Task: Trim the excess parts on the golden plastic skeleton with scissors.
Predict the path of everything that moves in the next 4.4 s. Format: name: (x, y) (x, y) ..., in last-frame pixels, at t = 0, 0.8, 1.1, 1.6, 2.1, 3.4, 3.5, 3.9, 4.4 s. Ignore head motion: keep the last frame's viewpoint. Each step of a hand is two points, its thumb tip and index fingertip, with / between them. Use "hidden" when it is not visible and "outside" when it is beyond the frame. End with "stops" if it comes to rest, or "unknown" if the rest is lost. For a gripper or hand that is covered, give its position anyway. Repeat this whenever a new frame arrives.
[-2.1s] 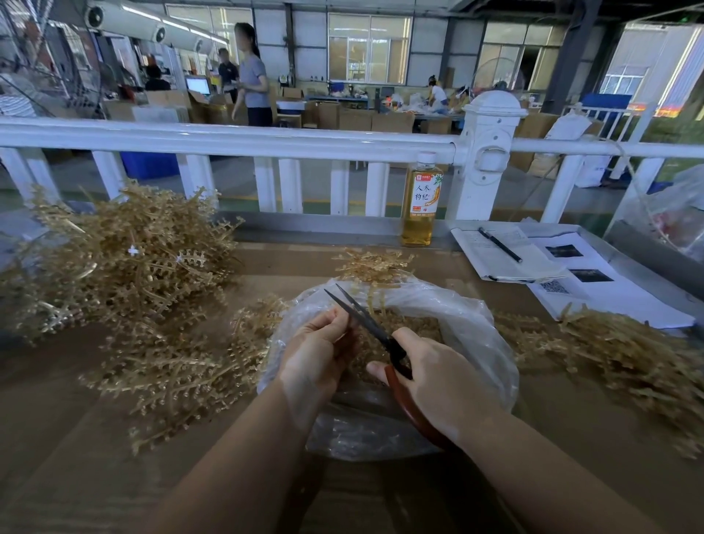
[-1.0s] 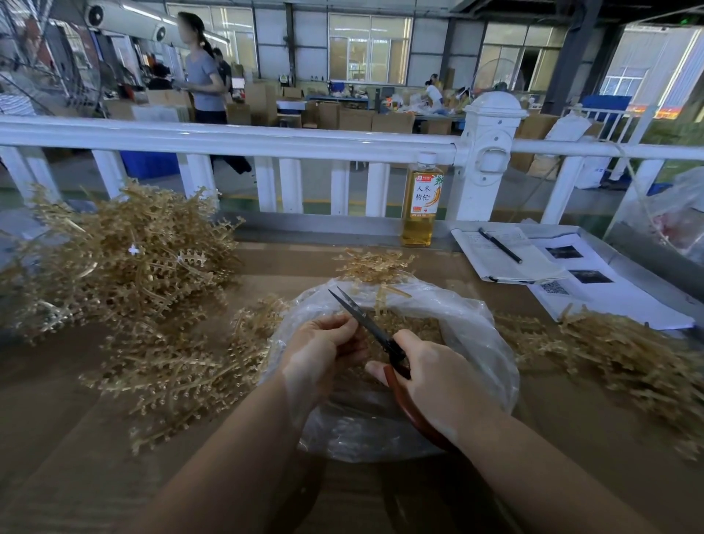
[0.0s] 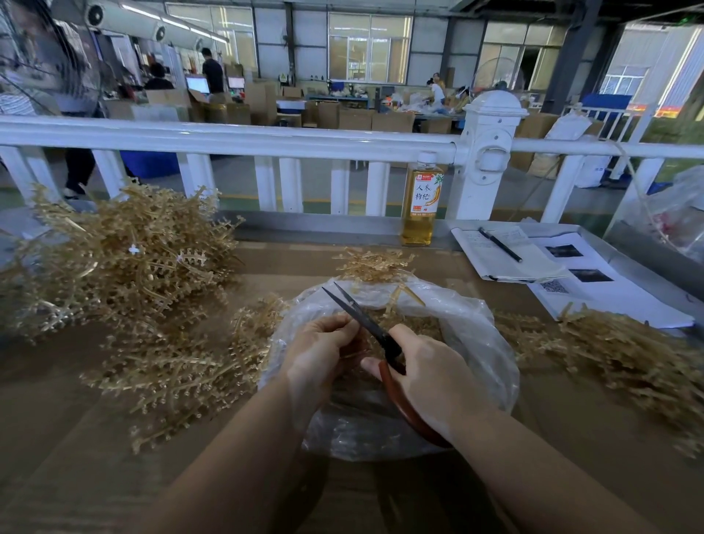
scissors with red-brown handles: (392, 350) (394, 349) (393, 293) (432, 268) (420, 297) (397, 350) stops
golden plastic sprig: (374, 322) (375, 320) (375, 309) (389, 282) (381, 313) (326, 306) stops
left hand: (358, 327)/(366, 325) (356, 325)/(359, 324) (375, 296)/(383, 301) (370, 289)/(344, 279) (386, 316)/(390, 317) (348, 323)/(326, 310) (347, 324)/(327, 310) (350, 325)/(330, 312) (351, 323)/(339, 314)
right hand: (361, 354)/(384, 347) (362, 349)/(384, 345) (378, 308)/(380, 292) (400, 295)/(412, 272) (385, 322)/(394, 294) (371, 353)/(385, 333) (370, 356)/(386, 337) (370, 356)/(387, 347) (367, 358)/(390, 353)

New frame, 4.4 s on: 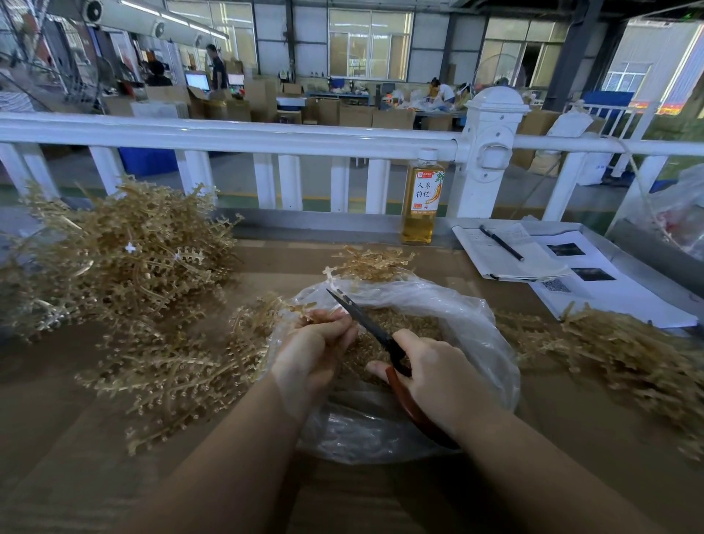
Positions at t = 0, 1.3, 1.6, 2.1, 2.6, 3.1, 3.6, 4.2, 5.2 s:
scissors with red-brown handles: (395, 351) (386, 343) (389, 345) (390, 345) (393, 346) (393, 348) (410, 336) (399, 337) (398, 352)
golden plastic sprig: (328, 307) (339, 321) (341, 322) (342, 321) (345, 319) (345, 319) (347, 306) (334, 311) (327, 309)
left hand: (350, 322)/(339, 313) (356, 319)/(345, 317) (351, 311)/(351, 311) (360, 317)/(350, 322) (365, 324)/(358, 324) (366, 323)/(363, 321) (357, 318)/(350, 305) (350, 327)/(337, 312) (346, 316)/(342, 303)
right hand: (367, 358)/(391, 354) (359, 346)/(385, 348) (360, 349)/(385, 350) (362, 347)/(387, 349) (363, 346)/(390, 348) (364, 344)/(393, 351) (380, 337)/(405, 341) (368, 351)/(388, 346) (369, 361)/(393, 357)

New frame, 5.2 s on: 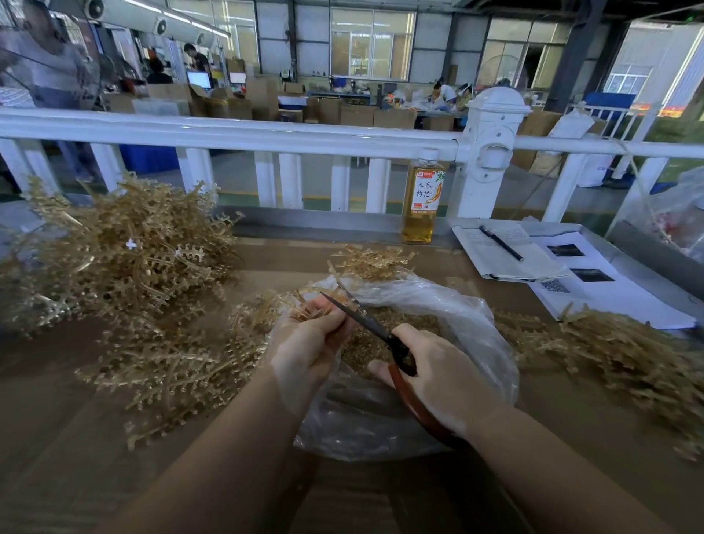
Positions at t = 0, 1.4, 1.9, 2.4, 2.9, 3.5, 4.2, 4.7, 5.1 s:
golden plastic sprig: (327, 307) (329, 311) (331, 313) (331, 313) (334, 315) (334, 314) (335, 318) (337, 322) (340, 322)
left hand: (345, 314)/(342, 301) (350, 322)/(340, 311) (353, 323)/(338, 311) (354, 325)/(341, 314) (358, 330)/(345, 315) (351, 310)/(348, 315) (348, 313)/(347, 313) stops

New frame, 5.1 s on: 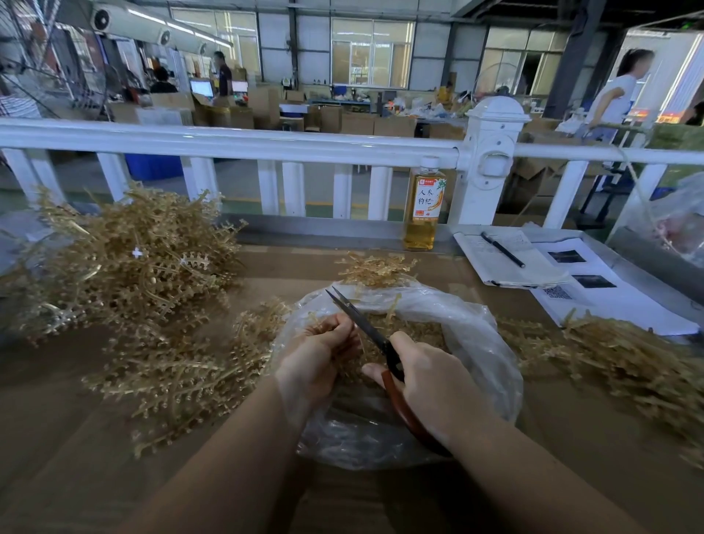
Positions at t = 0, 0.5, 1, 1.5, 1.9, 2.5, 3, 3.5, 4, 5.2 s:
scissors with red-brown handles: (392, 355) (396, 357) (403, 351) (402, 355) (402, 357) (408, 353) (406, 354) (407, 357) (409, 355) (403, 358)
golden plastic sprig: (343, 329) (348, 330) (350, 325) (356, 334) (361, 337) (362, 332) (356, 321) stops
left hand: (355, 324)/(352, 326) (361, 325)/(357, 328) (362, 328)/(357, 299) (351, 320)/(356, 322) (368, 344)/(370, 335) (365, 345)/(366, 321) (358, 331)/(358, 303) (354, 332)/(355, 303) (356, 327)/(354, 303) (362, 332)/(341, 310)
right hand: (361, 361)/(391, 360) (366, 359)/(394, 358) (375, 351)/(393, 352) (372, 358)/(394, 359) (373, 358)/(391, 349) (378, 355)/(397, 354) (378, 365)/(393, 349) (377, 367)/(391, 348) (380, 360)/(393, 334) (377, 368)/(393, 345)

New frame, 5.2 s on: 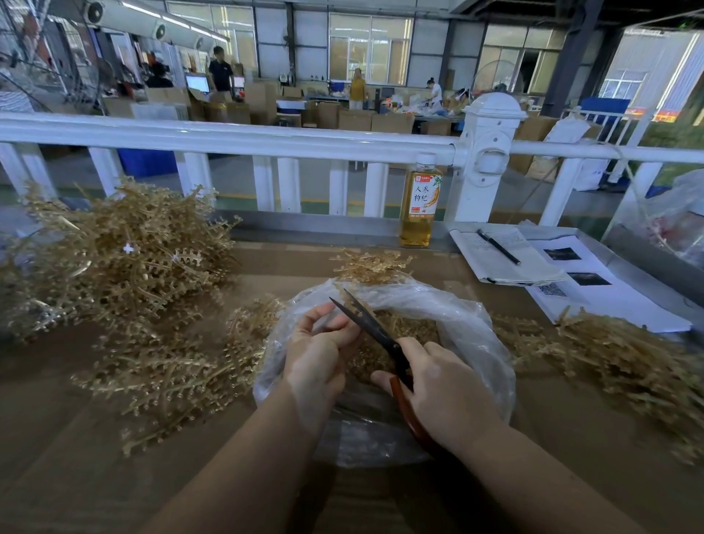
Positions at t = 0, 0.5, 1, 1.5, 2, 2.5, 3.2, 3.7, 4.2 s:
golden plastic sprig: (352, 315) (355, 312) (355, 315) (354, 320) (355, 320) (356, 319) (356, 320) (364, 325) (364, 321)
left hand: (357, 329)/(335, 306) (359, 329)/(331, 309) (359, 331)/(340, 312) (358, 335)/(347, 306) (359, 334)/(353, 312) (361, 332)/(355, 309) (360, 342)/(356, 311) (358, 324)/(357, 319) (353, 315)/(351, 311)
right hand: (371, 365)/(387, 342) (370, 361)/(387, 339) (370, 361)/(388, 344) (371, 364)/(392, 352) (370, 363)/(390, 352) (369, 362)/(393, 357) (368, 360)/(392, 360) (371, 360)/(391, 354) (374, 358)/(393, 350)

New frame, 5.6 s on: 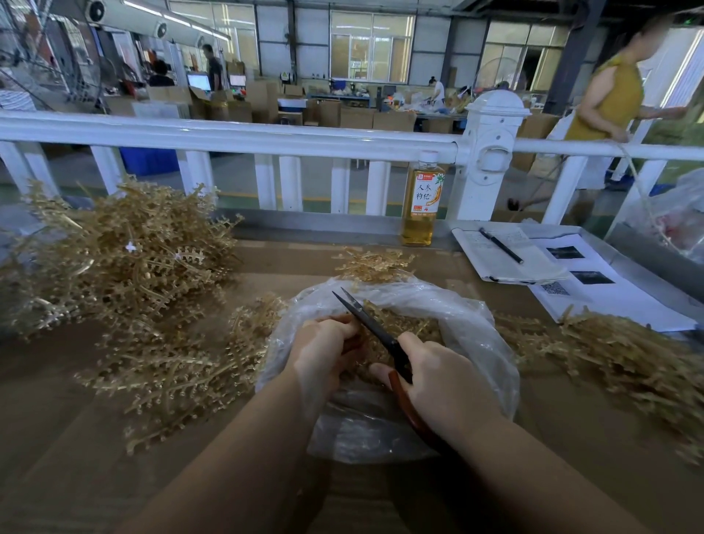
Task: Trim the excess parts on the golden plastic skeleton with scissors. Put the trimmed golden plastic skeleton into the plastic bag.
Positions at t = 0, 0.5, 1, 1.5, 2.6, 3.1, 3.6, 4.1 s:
scissors with red-brown handles: (398, 353) (397, 356) (409, 344) (415, 331) (414, 324) (415, 330) (418, 338) (416, 340)
golden plastic sprig: (372, 328) (372, 331) (363, 321) (360, 253) hidden (364, 256) stops
left hand: (355, 329)/(362, 322) (355, 336)/(360, 329) (347, 317)/(351, 313) (340, 254)/(340, 244) unknown
right hand: (369, 361)/(398, 358) (371, 361)/(399, 360) (380, 351)/(404, 354) (395, 338)/(409, 346) (392, 322)/(414, 315) (391, 327)/(414, 329) (392, 337)/(412, 335) (392, 338)/(412, 338)

